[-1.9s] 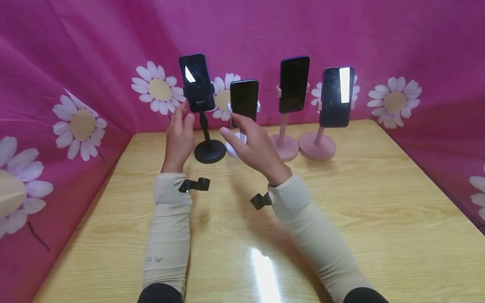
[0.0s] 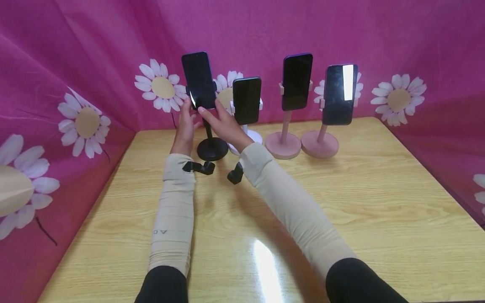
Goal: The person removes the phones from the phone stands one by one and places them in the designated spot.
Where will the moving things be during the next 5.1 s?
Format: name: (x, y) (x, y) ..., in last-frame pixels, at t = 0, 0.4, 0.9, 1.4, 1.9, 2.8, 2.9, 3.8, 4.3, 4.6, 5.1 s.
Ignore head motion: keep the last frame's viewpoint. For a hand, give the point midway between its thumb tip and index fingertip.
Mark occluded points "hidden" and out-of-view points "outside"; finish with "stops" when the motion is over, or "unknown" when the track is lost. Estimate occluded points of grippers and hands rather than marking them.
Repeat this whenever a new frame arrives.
black phone stand: (208, 126) (208, 129) (211, 135) (219, 148) (237, 162) (256, 172) (256, 172) (256, 172) (256, 172) (260, 171) (261, 172)
phone with dark blue edges: (199, 81) (200, 84) (204, 91) (213, 103) (235, 115) (259, 124) (259, 124) (257, 124) (257, 123) (262, 123) (265, 123)
left hand: (199, 98) (198, 102) (198, 109) (208, 117) (232, 129) (255, 136) (256, 136) (247, 137) (246, 136) (250, 135) (251, 138)
right hand: (208, 103) (212, 107) (224, 113) (236, 119) (252, 129) (273, 138) (274, 139) (260, 120) (261, 104) stops

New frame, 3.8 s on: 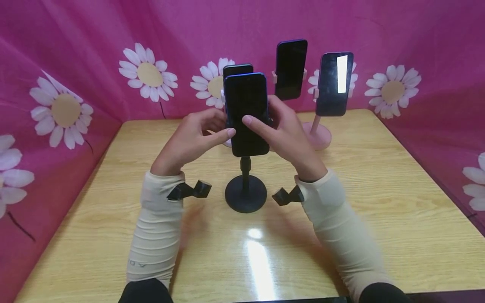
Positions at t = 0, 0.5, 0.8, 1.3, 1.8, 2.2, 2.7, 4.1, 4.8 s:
black phone stand: (246, 166) (246, 165) (250, 165) (251, 165) (250, 167) (251, 167) (249, 168) (252, 172) (256, 162)
phone with dark blue edges: (247, 114) (247, 114) (252, 114) (254, 114) (254, 116) (256, 118) (259, 119) (258, 122) (305, 127)
right hand: (251, 111) (251, 93) (249, 92) (252, 92) (253, 95) (254, 95) (255, 99) (255, 102) (302, 107)

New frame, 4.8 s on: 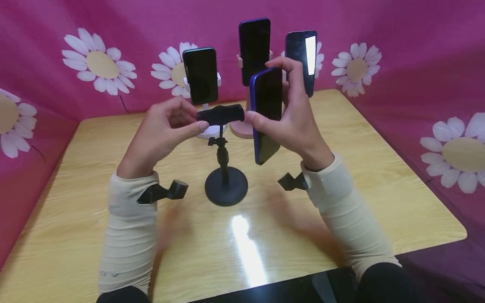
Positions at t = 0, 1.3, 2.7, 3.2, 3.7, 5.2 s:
black phone stand: (222, 154) (225, 156) (224, 157) (221, 156) (220, 156) (159, 132)
phone with dark blue edges: (267, 114) (341, 143) hidden (336, 150) stops
left hand: (208, 123) (210, 124) (210, 123) (211, 122) (209, 124) (138, 95)
right hand: (262, 94) (332, 127) unknown

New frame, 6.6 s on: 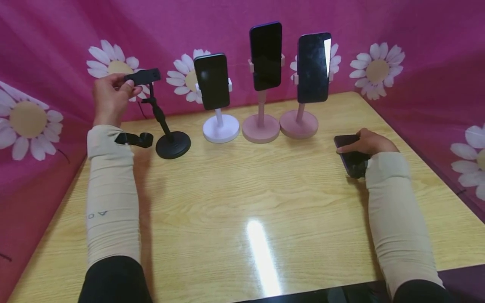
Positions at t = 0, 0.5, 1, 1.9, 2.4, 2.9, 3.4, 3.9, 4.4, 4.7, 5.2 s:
white phone stand: (218, 115) (218, 115) (218, 115) (218, 115) (218, 115) (218, 115) (218, 116) (218, 116) (220, 122) (222, 130) (224, 136)
phone with light blue edges: (212, 82) (212, 82) (212, 82) (212, 82) (212, 82) (212, 82) (213, 81) (213, 81) (214, 88) (219, 100) (221, 106)
left hand: (142, 81) (140, 81) (133, 92) (187, 80) (198, 85) (202, 87) (203, 87) (204, 87) (206, 94) (216, 107) (221, 113)
right hand: (347, 145) (347, 146) (338, 137) (237, 99) (233, 94) (232, 100) (231, 99) (232, 96) (234, 96) (234, 101) (234, 110)

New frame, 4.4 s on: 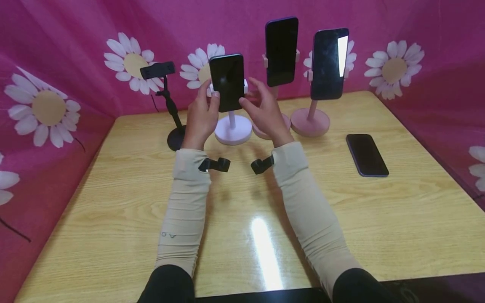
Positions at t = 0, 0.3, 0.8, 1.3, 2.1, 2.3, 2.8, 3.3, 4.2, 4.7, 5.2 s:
white phone stand: (232, 118) (233, 125) (236, 131) (239, 140) (247, 154) stops
phone with light blue edges: (227, 83) (232, 95) (234, 101) (238, 107) (245, 118) (247, 119) (247, 121) stops
left hand: (219, 89) (229, 102) (234, 108) (238, 115) (246, 126) (247, 127) (247, 129) (240, 132) (234, 132) stops
right hand: (247, 91) (247, 97) (247, 105) (250, 111) (258, 120) (258, 121) (258, 122) (258, 110) (236, 103) stops

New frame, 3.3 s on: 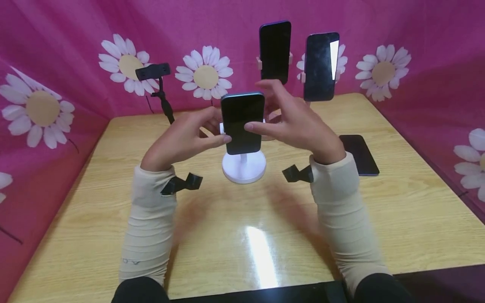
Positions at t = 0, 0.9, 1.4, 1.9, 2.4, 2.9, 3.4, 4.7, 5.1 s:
phone with light blue edges: (243, 124) (243, 123) (242, 122) (244, 123) (247, 122) (250, 128) (254, 130) (244, 136) (272, 126)
right hand: (253, 110) (231, 104) (232, 103) (233, 104) (236, 104) (241, 109) (245, 113) (236, 121) (264, 108)

